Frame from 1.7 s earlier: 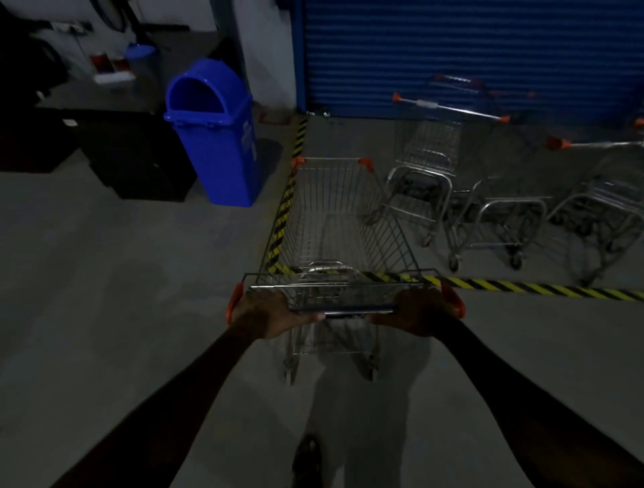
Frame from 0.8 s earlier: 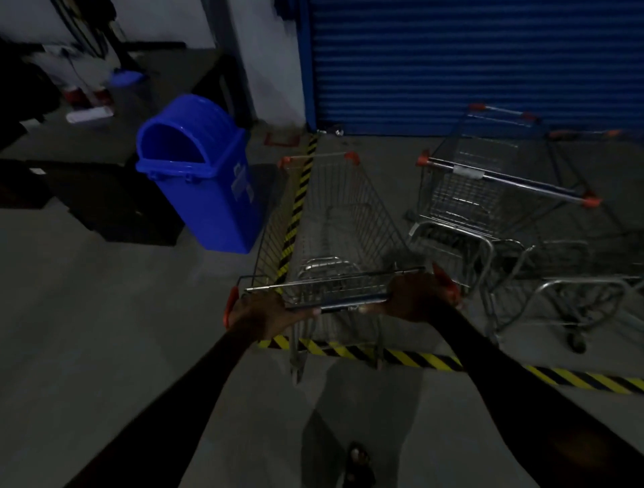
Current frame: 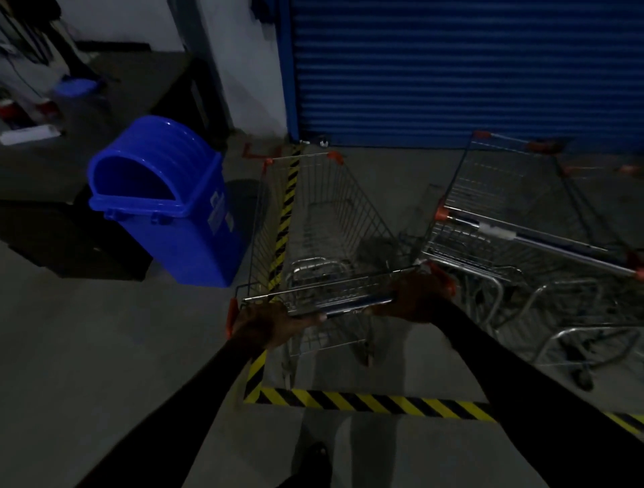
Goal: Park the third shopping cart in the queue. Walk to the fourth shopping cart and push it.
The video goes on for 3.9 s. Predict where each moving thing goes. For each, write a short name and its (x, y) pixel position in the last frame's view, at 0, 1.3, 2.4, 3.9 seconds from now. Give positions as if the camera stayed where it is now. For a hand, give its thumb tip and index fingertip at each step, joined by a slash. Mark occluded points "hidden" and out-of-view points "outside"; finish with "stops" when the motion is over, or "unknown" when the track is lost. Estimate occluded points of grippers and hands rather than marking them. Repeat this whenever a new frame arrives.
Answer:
wire shopping cart with orange corners: (317, 247) (345, 264) (345, 264) (338, 241)
left hand: (328, 314)/(294, 321) outside outside (324, 308)/(282, 328)
right hand: (366, 308)/(389, 301) outside outside (377, 300)/(393, 305)

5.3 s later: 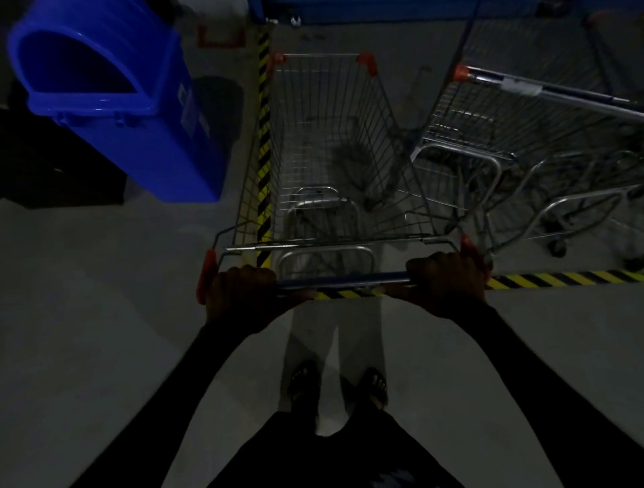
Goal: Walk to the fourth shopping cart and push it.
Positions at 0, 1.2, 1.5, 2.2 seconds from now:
wire shopping cart with orange corners: (327, 186) (320, 150) (320, 148) (317, 157)
left hand: (305, 289)/(256, 299) (300, 224)/(253, 240) (300, 222)/(254, 238) (454, 215)/(450, 200)
right hand: (385, 280)/(425, 284) (360, 224)/(398, 228) (363, 220)/(395, 220) (546, 203)/(551, 198)

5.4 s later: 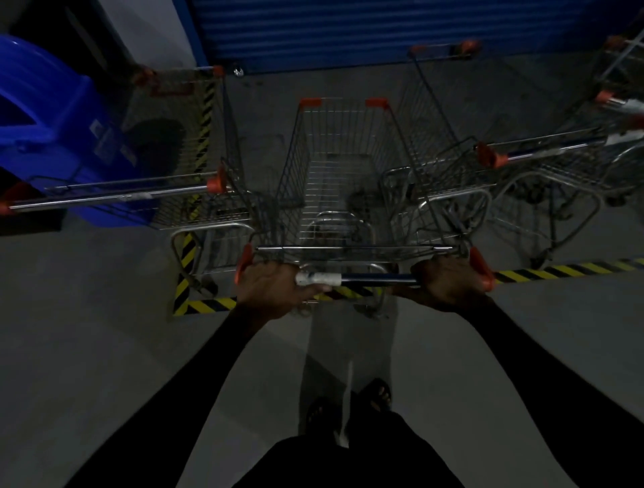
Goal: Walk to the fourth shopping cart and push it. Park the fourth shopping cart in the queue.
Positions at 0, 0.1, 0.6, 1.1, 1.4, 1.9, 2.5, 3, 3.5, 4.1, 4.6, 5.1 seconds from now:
wire shopping cart with white handle label: (347, 201) (345, 191) (337, 153) (331, 140) (330, 139) (331, 146) stops
wire shopping cart with orange corners: (493, 146) (493, 146) (493, 146) (493, 146) (493, 146) (493, 146) (493, 146) (493, 146) (493, 146) (484, 121) (510, 131) (533, 182)
left hand: (326, 283)/(285, 285) (323, 269)/(284, 274) (321, 205)/(291, 216) (318, 183)/(284, 198) (318, 182)/(286, 194) (322, 179)/(299, 177) (439, 213)/(431, 205) (592, 255)/(579, 242) (632, 217)/(620, 209) (554, 162)/(542, 148) (584, 171)/(522, 181) (626, 252)/(554, 256)
right hand: (389, 287)/(424, 282) (386, 275)/(419, 272) (374, 205)/(406, 212) (362, 180)/(389, 191) (363, 177)/(387, 187) (383, 161)/(397, 172) (492, 212)/(498, 211) outside outside (601, 149)/(605, 136) (630, 162)/(619, 170) outside/(637, 236)

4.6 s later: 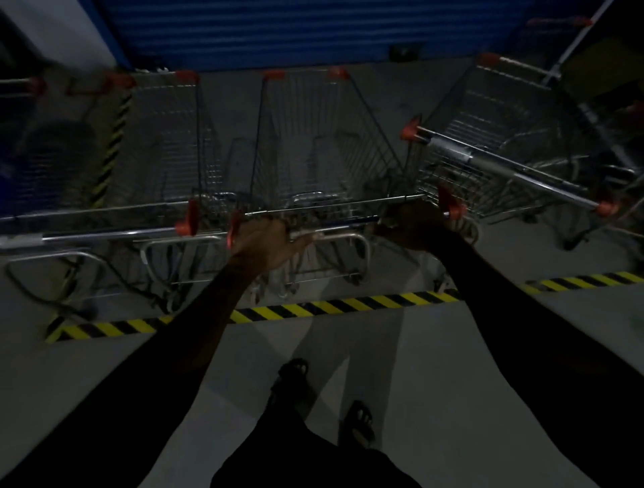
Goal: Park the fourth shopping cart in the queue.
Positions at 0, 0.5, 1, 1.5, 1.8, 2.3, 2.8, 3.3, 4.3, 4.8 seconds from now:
wire shopping cart with orange corners: (322, 166) (318, 228) (310, 260) (310, 222) (315, 183) (314, 165) (310, 165) (310, 165) (290, 166) (290, 166)
left hand: (319, 233)/(291, 233) (312, 344)/(277, 333) (267, 413)/(216, 406) (283, 338)/(243, 332) (294, 262)/(262, 261) (291, 218)/(259, 224) (289, 221)/(261, 220) (289, 217)/(267, 208) (571, 340)/(554, 325) (537, 233)/(521, 228)
right hand: (365, 225)/(383, 227) (373, 332)/(391, 306) (343, 408)/(379, 381) (340, 336)/(376, 330) (346, 258)/(367, 255) (335, 217)/(365, 222) (334, 214)/(361, 221) (350, 205)/(369, 206) (629, 363)/(639, 363) (606, 249)/(615, 247)

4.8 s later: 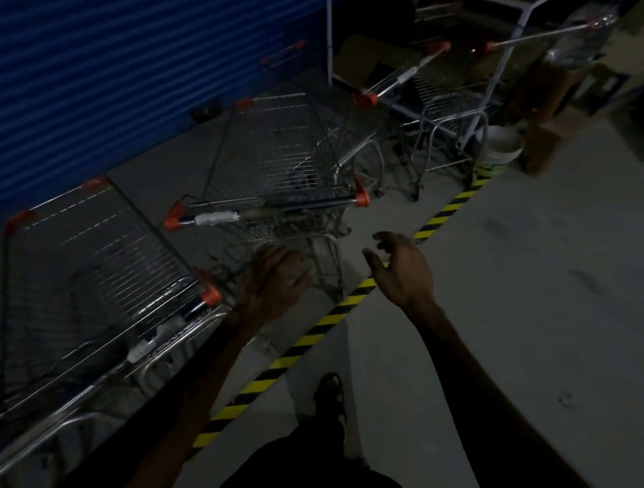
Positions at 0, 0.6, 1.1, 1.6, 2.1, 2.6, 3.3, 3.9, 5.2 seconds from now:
wire shopping cart missing one corner cap: (274, 181) (264, 163) (258, 150) (247, 146) (279, 168) (322, 217) (363, 257) (362, 264) (271, 204)

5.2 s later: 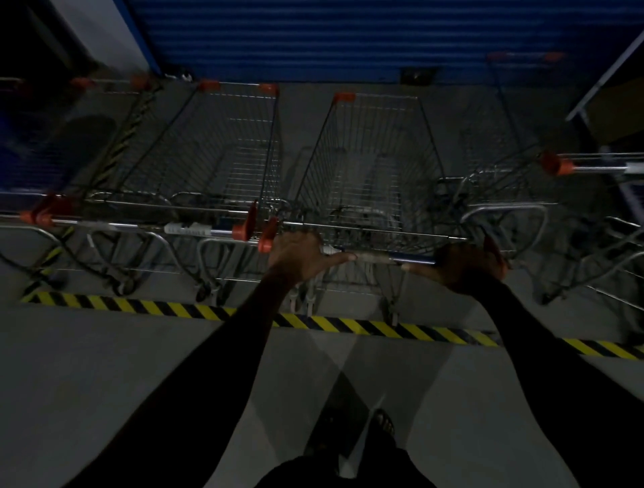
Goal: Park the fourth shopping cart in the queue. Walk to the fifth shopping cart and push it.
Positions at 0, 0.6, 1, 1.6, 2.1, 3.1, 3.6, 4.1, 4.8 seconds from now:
wire shopping cart with white handle label: (548, 146) (548, 146) (548, 146) (548, 146) (548, 146) (548, 146) (548, 146) (557, 144) (549, 175)
left hand: (354, 256)/(306, 263) (358, 245)/(311, 255) (361, 239)/(329, 237) (470, 316)/(466, 299) (608, 398)/(611, 383) outside outside outside/(615, 174) outside/(594, 230)
right hand: (406, 264)/(449, 280) (408, 253)/(447, 264) (409, 250)/(436, 259) (518, 323)/(540, 317) outside outside outside outside outside

